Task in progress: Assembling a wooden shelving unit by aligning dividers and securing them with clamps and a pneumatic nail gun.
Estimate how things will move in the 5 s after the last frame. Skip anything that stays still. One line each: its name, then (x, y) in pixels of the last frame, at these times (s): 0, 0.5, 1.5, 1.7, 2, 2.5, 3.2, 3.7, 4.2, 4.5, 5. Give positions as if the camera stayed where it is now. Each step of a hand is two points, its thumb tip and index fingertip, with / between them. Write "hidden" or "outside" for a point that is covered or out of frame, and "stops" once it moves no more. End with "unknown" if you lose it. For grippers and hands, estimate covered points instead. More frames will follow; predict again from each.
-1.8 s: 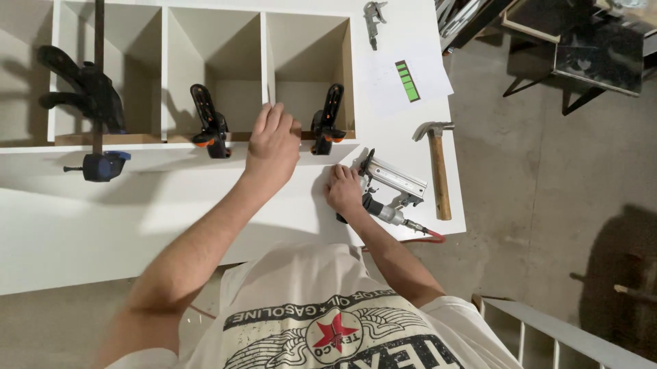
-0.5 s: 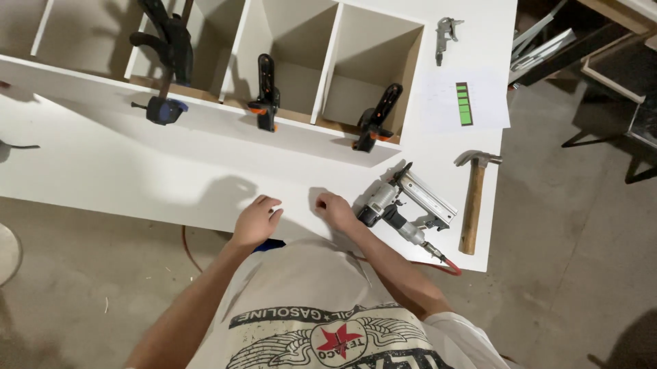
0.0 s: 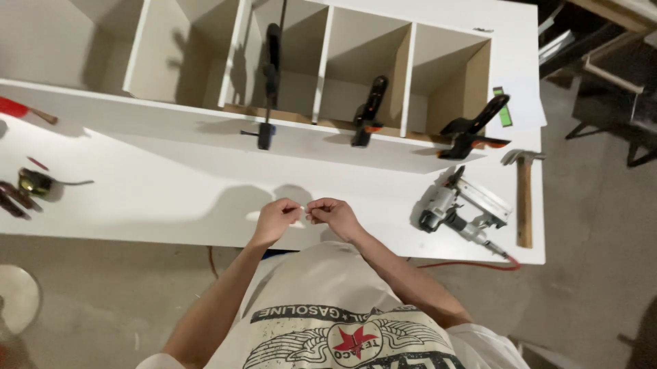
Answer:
left hand: (298, 210)/(298, 207) (121, 192)/(118, 191) outside outside (249, 4)/outside (259, 2)/(255, 3) (268, 1)/(257, 7) outside/(256, 4) outside (376, 109)/(395, 109) (374, 120)/(378, 115)
right hand: (312, 212)/(309, 207) (306, 216)/(307, 215) (342, 193)/(340, 197) (319, 192)/(320, 194) (274, 161)/(290, 167) (276, 148)/(287, 153) (268, 132)/(288, 143) (269, 138)/(292, 146) (368, 156)/(383, 165) (371, 151)/(385, 158) (375, 147)/(386, 157)

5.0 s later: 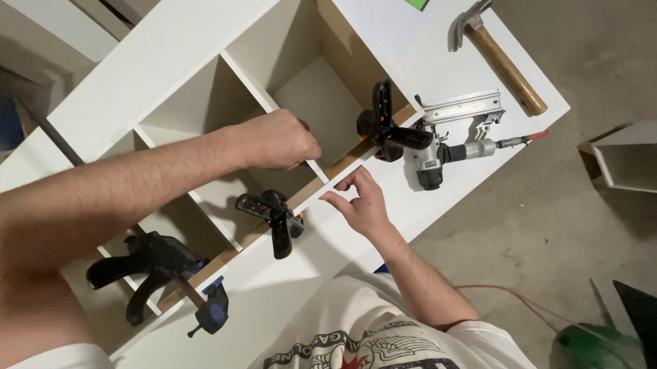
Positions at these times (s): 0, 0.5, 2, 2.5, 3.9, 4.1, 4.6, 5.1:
left hand: (300, 158)/(299, 154) (309, 154)/(301, 155) (289, 151)/(299, 142) (298, 147)/(296, 151) outside outside outside outside
right hand: (324, 193)/(342, 188) (326, 193)/(329, 180) (433, 191)/(435, 183) (398, 155)/(422, 110) (292, 309)/(276, 302) outside/(226, 364) outside outside

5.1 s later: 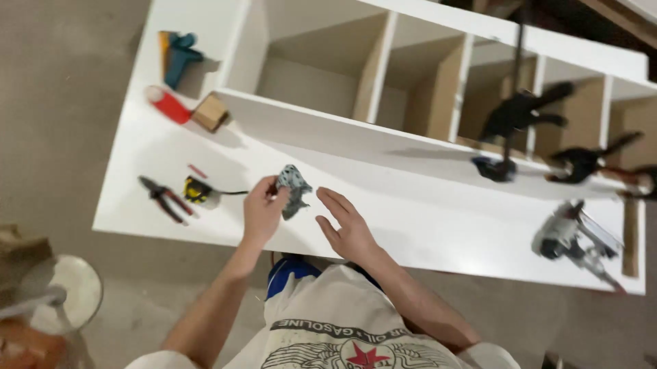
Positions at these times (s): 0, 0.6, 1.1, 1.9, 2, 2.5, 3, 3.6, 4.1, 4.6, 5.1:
patterned grey-green rag: (293, 190) (594, 256) (555, 194) (630, 215) (642, 216) outside (629, 233) (570, 197) (649, 200) outside (576, 198)
left hand: (283, 189)/(282, 182) (603, 260)/(612, 250) (606, 210)/(625, 199) (588, 209)/(623, 189) (589, 209)/(621, 188) (635, 241)/(638, 222) (629, 233)/(637, 226) (589, 200)/(625, 173) (593, 202)/(629, 174) (597, 203)/(632, 175) (592, 203)/(626, 173)
right hand: (319, 218)/(318, 195) (576, 252)/(584, 252) (547, 198)/(546, 191) (622, 206)/(615, 198) (634, 205)/(627, 197) outside (607, 238)/(617, 229) (560, 201)/(557, 195) (631, 201)/(631, 193) outside (568, 195)/(563, 200)

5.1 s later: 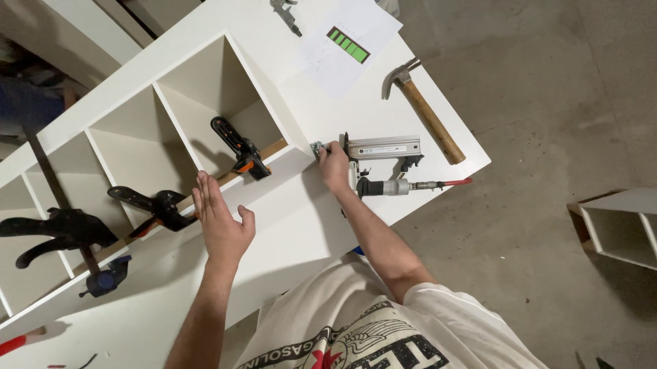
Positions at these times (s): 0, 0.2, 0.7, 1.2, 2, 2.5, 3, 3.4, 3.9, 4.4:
patterned grey-green rag: (318, 151) (316, 149) (311, 147) (297, 141) (211, 271) outside outside outside outside (25, 365)
left hand: (237, 209)/(212, 177) (239, 210)/(212, 177) (240, 210)/(214, 177) (239, 211)/(212, 178) (210, 291)/(209, 275) outside outside outside outside (25, 368)/outside
right hand: (320, 148)/(325, 152) (317, 152)/(317, 150) (315, 146)/(312, 144) (303, 140)/(298, 133) (223, 276)/(227, 266) outside outside outside outside outside

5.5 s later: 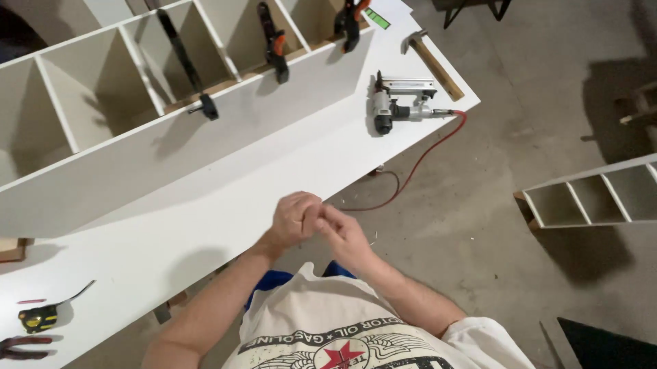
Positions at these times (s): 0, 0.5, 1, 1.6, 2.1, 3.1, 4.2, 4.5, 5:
left hand: (320, 211)/(326, 206) (365, 148)/(379, 141) (350, 119)/(346, 98) (381, 129)/(370, 132) (302, 131)/(282, 124) (290, 48)/(295, 38) (299, 32)/(293, 37) (300, 30)/(294, 35) (296, 23)/(294, 27)
right hand: (315, 216)/(307, 214) (358, 172)/(369, 155) (374, 104)/(360, 101) (360, 94)/(361, 115) (362, 108)/(364, 124) (313, 69)/(313, 71) (310, 54)/(315, 42) (310, 55)/(314, 44) (330, 64)/(364, 51)

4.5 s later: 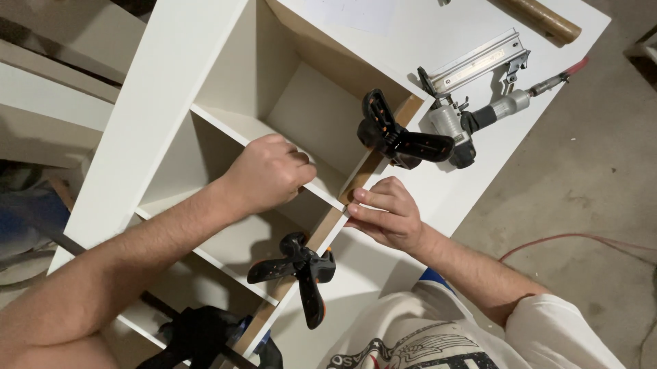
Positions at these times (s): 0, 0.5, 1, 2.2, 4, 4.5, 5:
silver pneumatic nail gun: (471, 106) (471, 106) (471, 106) (471, 106) (475, 271) (424, 270) (418, 270)
left hand: (305, 167)/(300, 179) (295, 171)/(293, 167) (294, 169)/(292, 169) (293, 170)/(293, 177) (290, 172)/(299, 175) (298, 170)/(312, 173) (304, 171)/(311, 172)
right hand: (346, 219)/(348, 209) (373, 190)/(419, 141) (372, 169)/(422, 93) (342, 229)/(341, 215) (476, 292)/(464, 290) (429, 291)/(395, 276) (423, 291)/(388, 276)

